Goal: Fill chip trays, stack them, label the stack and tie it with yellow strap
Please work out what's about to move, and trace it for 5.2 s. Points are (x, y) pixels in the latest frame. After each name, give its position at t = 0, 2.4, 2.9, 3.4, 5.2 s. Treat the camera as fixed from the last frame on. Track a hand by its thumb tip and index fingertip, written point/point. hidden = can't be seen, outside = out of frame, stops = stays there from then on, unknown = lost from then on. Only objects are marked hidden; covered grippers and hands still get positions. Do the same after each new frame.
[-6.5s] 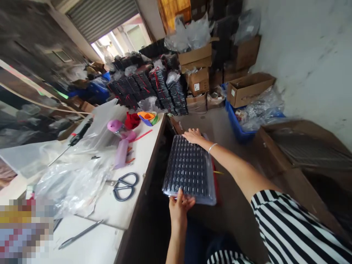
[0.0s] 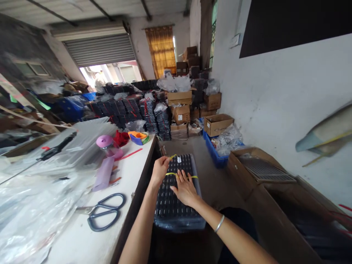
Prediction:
stack of black chip trays: (178, 191) (178, 191) (186, 185) (186, 189) (186, 189)
yellow strap: (175, 173) (173, 183) (180, 180) (180, 182) (177, 182)
left hand: (173, 159)/(173, 162) (180, 175)/(181, 176) (185, 174)/(185, 174) (186, 173)/(185, 175) (183, 175)/(183, 177)

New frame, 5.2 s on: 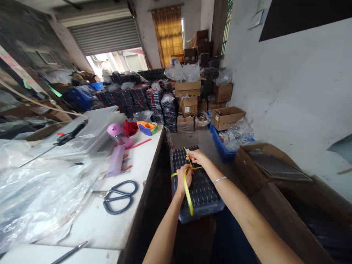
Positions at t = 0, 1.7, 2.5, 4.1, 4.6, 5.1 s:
yellow strap: (186, 173) (201, 151) (187, 162) (195, 174) (190, 167) (193, 170)
left hand: (193, 166)/(192, 168) (198, 170)/(190, 168) (191, 168)/(189, 168) (197, 183)/(200, 188) (198, 182)/(202, 180) (202, 189)/(204, 193)
right hand: (185, 149)/(184, 150) (213, 136)/(213, 137) unknown

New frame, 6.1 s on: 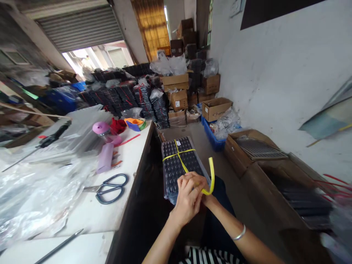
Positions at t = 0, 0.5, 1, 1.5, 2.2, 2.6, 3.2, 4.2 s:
yellow strap: (183, 161) (181, 159) (186, 164) (194, 161) (191, 158) (192, 162) (177, 162) (191, 171)
left hand: (201, 192)/(208, 185) (167, 164)/(166, 165) (185, 155)/(179, 151) (199, 153)/(191, 151) (195, 182)/(186, 167) (196, 181)/(184, 166) (180, 165)/(179, 155) (179, 157)/(179, 150)
right hand: (192, 174)/(189, 175) (190, 175)/(187, 181) (188, 177)/(187, 185) (188, 178)/(186, 184) (205, 169)/(203, 179) (211, 180)/(211, 191) (172, 194)/(173, 204) (211, 189)/(209, 200)

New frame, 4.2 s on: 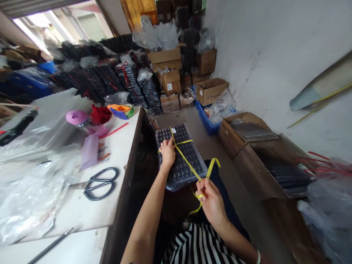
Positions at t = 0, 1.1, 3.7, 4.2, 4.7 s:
yellow strap: (186, 160) (191, 149) (180, 157) (182, 157) (183, 159)
left hand: (173, 146)/(173, 139) (183, 144)/(181, 139) (195, 171)/(192, 171) (195, 170)/(194, 179) (192, 168)/(190, 179)
right hand: (207, 178)/(205, 188) (193, 217)/(184, 218) (185, 168)/(185, 164) (209, 158)/(202, 155) (215, 166)/(208, 161)

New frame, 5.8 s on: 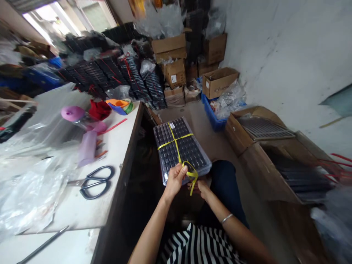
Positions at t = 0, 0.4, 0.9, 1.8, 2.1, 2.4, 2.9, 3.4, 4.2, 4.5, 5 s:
yellow strap: (179, 156) (180, 160) (179, 162) (181, 161) (182, 166) (182, 165) (180, 159) (181, 157) (182, 161) (183, 165) (183, 154)
left hand: (186, 165)/(184, 177) (189, 168)/(189, 180) (189, 169)/(190, 181) (193, 178)/(194, 185) (190, 181)/(194, 184) (190, 180)/(193, 186) (182, 161)/(184, 168) (184, 162)/(186, 167) (185, 160)/(186, 168) (186, 169)/(188, 170) (183, 161)/(185, 169)
right hand: (191, 176)/(189, 177) (207, 182)/(201, 182) (194, 188)/(192, 170) (202, 176)/(200, 165) (195, 188)/(189, 187) (193, 188)/(191, 174) (197, 192)/(193, 197) (201, 183)/(196, 184) (197, 186)/(194, 183) (193, 184)/(188, 181) (190, 176)/(187, 184)

